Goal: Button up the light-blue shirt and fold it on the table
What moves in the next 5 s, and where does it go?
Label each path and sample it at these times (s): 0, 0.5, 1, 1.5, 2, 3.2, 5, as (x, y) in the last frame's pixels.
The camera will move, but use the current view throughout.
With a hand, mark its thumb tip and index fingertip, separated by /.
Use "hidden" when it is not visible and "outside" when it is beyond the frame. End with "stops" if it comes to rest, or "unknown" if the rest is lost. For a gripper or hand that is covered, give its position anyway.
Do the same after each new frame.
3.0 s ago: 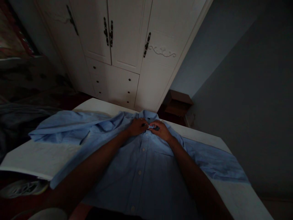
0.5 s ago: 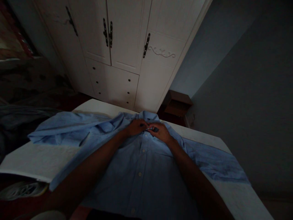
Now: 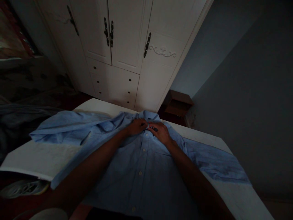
left hand: (147, 125)/(147, 128) (148, 126)/(148, 127) (148, 126)/(148, 127) (149, 122)/(149, 124) (144, 120)/(146, 118) (123, 109)/(118, 113) (130, 109)/(130, 103)
right hand: (147, 129)/(147, 127) (148, 130)/(148, 129) (148, 128)/(148, 125) (151, 123)/(149, 124) (151, 123)/(152, 120) (163, 117)/(164, 118) (184, 127)/(184, 127)

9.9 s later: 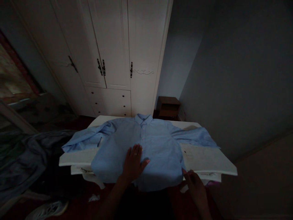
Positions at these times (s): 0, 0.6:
right hand: (184, 173)/(183, 178) (189, 185)/(186, 187)

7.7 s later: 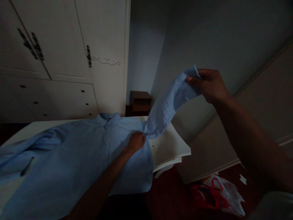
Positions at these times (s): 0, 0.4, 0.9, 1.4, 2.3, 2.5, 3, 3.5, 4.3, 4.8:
light-blue button-up shirt: (104, 153) (87, 165) (66, 184) (62, 187) (93, 162) (94, 159) (96, 160) (97, 157) (97, 155) (94, 154)
right hand: (186, 79)/(186, 80) (139, 90)/(141, 99) (78, 161)/(78, 171) (81, 170)/(78, 174) (139, 148)/(131, 139) (140, 148)/(137, 140) (143, 144)/(140, 139) (144, 144)/(141, 144) (148, 145)/(142, 141) (148, 145)/(146, 145)

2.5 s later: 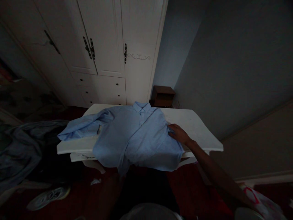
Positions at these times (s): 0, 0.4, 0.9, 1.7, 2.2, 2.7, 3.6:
left hand: (126, 173)/(126, 175) (156, 110)/(155, 114) (162, 109)/(160, 108) (162, 109)/(163, 109) (162, 110)/(162, 111) (160, 108)/(158, 108) (133, 161)/(125, 157)
right hand: (170, 133)/(167, 127) (173, 130)/(170, 126) (174, 130)/(171, 130) (177, 132)/(172, 128) (178, 132)/(175, 132) (181, 133)/(176, 131) (159, 116)/(163, 112)

